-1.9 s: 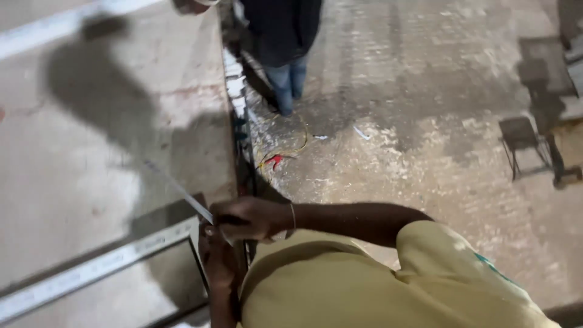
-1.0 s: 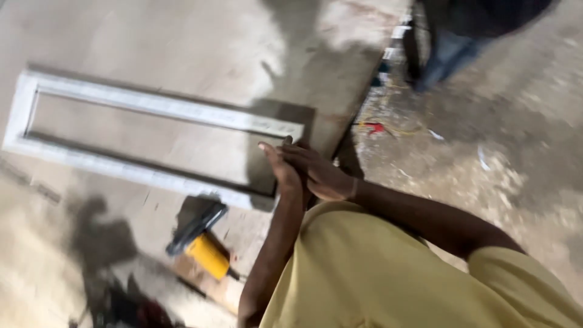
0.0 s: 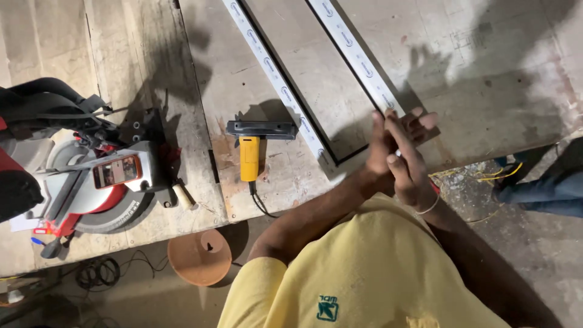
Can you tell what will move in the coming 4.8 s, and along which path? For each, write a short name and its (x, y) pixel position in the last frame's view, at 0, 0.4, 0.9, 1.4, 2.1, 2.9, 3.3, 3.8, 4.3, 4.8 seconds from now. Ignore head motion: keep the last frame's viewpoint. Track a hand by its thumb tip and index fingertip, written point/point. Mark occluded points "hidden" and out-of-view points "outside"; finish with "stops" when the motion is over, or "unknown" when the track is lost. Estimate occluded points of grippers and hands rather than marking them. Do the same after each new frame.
narrow white window frame with printed film: (296, 59) (296, 59) (296, 59) (283, 23) (343, 20) (355, 91) stops
protective film strip with Plastwin print: hidden hidden hidden hidden (404, 130) (388, 141) stops
left hand: (379, 114)/(420, 112) (405, 139)/(416, 114) (392, 97)/(385, 85) (383, 154)/(374, 135) (323, 132)/(347, 126) (329, 178)/(327, 172) (328, 181)/(328, 173) (330, 178)/(330, 173) stops
right hand: (396, 155)/(387, 119) (415, 110)/(421, 87) (413, 168)/(415, 160) (426, 200)/(435, 183) (445, 114)/(439, 97) (357, 171)/(360, 162) (347, 169)/(352, 162) (353, 164)/(356, 161) (353, 166)/(353, 161) (357, 168)/(353, 164)

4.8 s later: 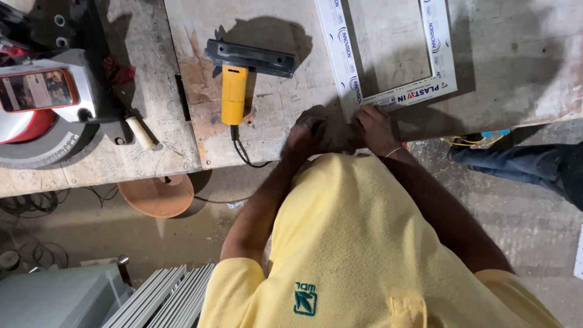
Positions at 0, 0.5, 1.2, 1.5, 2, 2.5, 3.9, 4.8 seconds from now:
protective film strip with Plastwin print: (408, 96) (408, 96) (408, 96) (413, 95) (413, 92) (447, 91) (504, 111) hidden
left hand: (324, 125)/(321, 121) (325, 124)/(321, 123) (343, 126)/(342, 106) (357, 113)/(361, 103) (356, 109)/(358, 96) (352, 120)/(355, 100) (463, 124)/(473, 120) (408, 113)/(408, 77)
right hand: (358, 122)/(355, 117) (361, 123)/(357, 114) (361, 113)/(369, 110) (366, 111)/(369, 111) (365, 107)/(372, 104) (442, 95)/(439, 90) (509, 110)/(514, 89) (442, 125)/(432, 88)

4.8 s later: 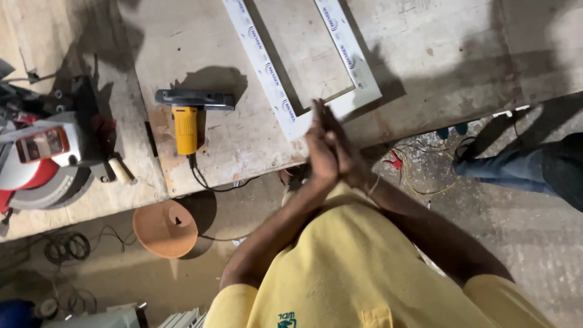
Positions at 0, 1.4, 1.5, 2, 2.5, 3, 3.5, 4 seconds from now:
narrow white window frame with printed film: (291, 32) (271, 3) (281, 1) outside outside outside outside hidden
yellow and black power tool: (186, 117) (186, 117) (186, 117) (186, 117) (186, 117) (186, 117) (182, 82) (176, 110)
left hand: (311, 130)/(315, 101) (311, 124)/(305, 120) (322, 121)/(312, 111) (425, 71)/(416, 43) (303, 128)/(302, 119) (252, 165)/(251, 160) (193, 131)/(172, 125) (204, 131)/(177, 128)
right hand: (335, 135)/(327, 107) (379, 130)/(372, 129) (395, 130)/(388, 128) (541, 109)/(537, 101) (411, 115)/(411, 107) (306, 110)/(304, 98) (333, 143)/(329, 126) (333, 130)/(334, 119)

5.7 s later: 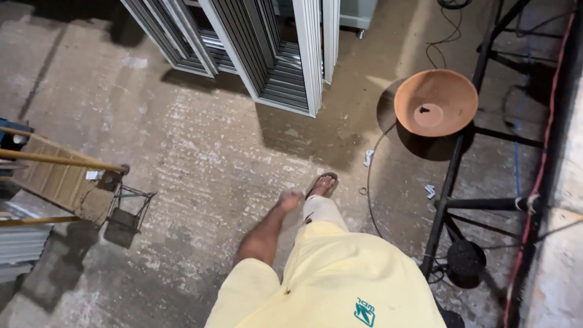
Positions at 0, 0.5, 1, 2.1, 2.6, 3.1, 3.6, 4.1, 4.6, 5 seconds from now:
wide plain white window frame: (269, 41) (269, 41) (293, 81) (398, 264) outside outside outside outside hidden outside
left hand: (305, 192)/(299, 199) (328, 50)/(310, 27) (359, 53)/(358, 53) (343, 158)/(356, 168) outside outside outside outside outside outside

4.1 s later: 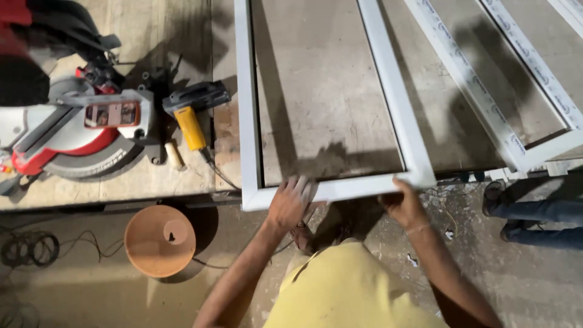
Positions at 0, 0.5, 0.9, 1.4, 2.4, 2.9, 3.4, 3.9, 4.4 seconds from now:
yellow and black power tool: (189, 116) (189, 116) (189, 116) (189, 116) (213, 132) (336, 153) (359, 155) (356, 160) (344, 179)
wide plain white window frame: (323, 82) (368, 37) (362, 50) (371, 99) stops
left hand: (319, 201)/(309, 181) (345, 138)/(338, 123) (348, 125)/(339, 112) (259, 171)/(256, 173) (210, 149)/(195, 133) (324, 136)/(327, 112) (338, 130)/(348, 116) (344, 135)/(352, 124) (327, 164)/(334, 154)
right hand: (395, 178)/(389, 181) (432, 130)/(425, 134) (432, 103)/(416, 119) (329, 137)/(332, 120) (205, 90)/(201, 76) (356, 130)/(359, 127) (382, 128)/(371, 132) (374, 134)/(362, 140) (367, 133)/(356, 141)

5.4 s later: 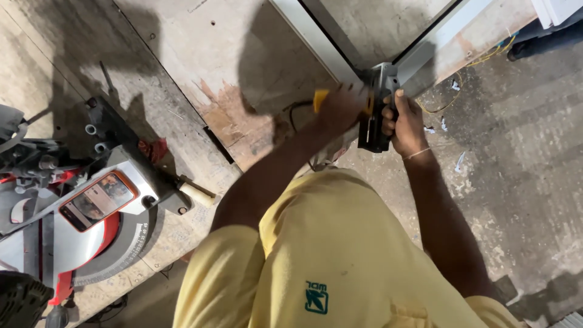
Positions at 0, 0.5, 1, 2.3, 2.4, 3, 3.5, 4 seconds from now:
yellow and black power tool: (366, 103) (369, 116) (371, 99) (388, 84) (388, 90) (397, 89) (425, 174) (460, 153)
left hand: (361, 112)/(363, 95) (365, 132)/(368, 117) (378, 92)/(375, 89) (403, 68)/(402, 66) (403, 83)/(402, 78) (373, 96)/(367, 90) (363, 114)/(362, 115) (326, 128)/(324, 130)
right hand: (401, 91)/(389, 103) (407, 89)/(394, 100) (407, 90)/(397, 104) (431, 80)/(417, 101) (430, 82)/(417, 102) (438, 89)/(428, 104) (455, 185)/(448, 195) (479, 164)/(479, 176)

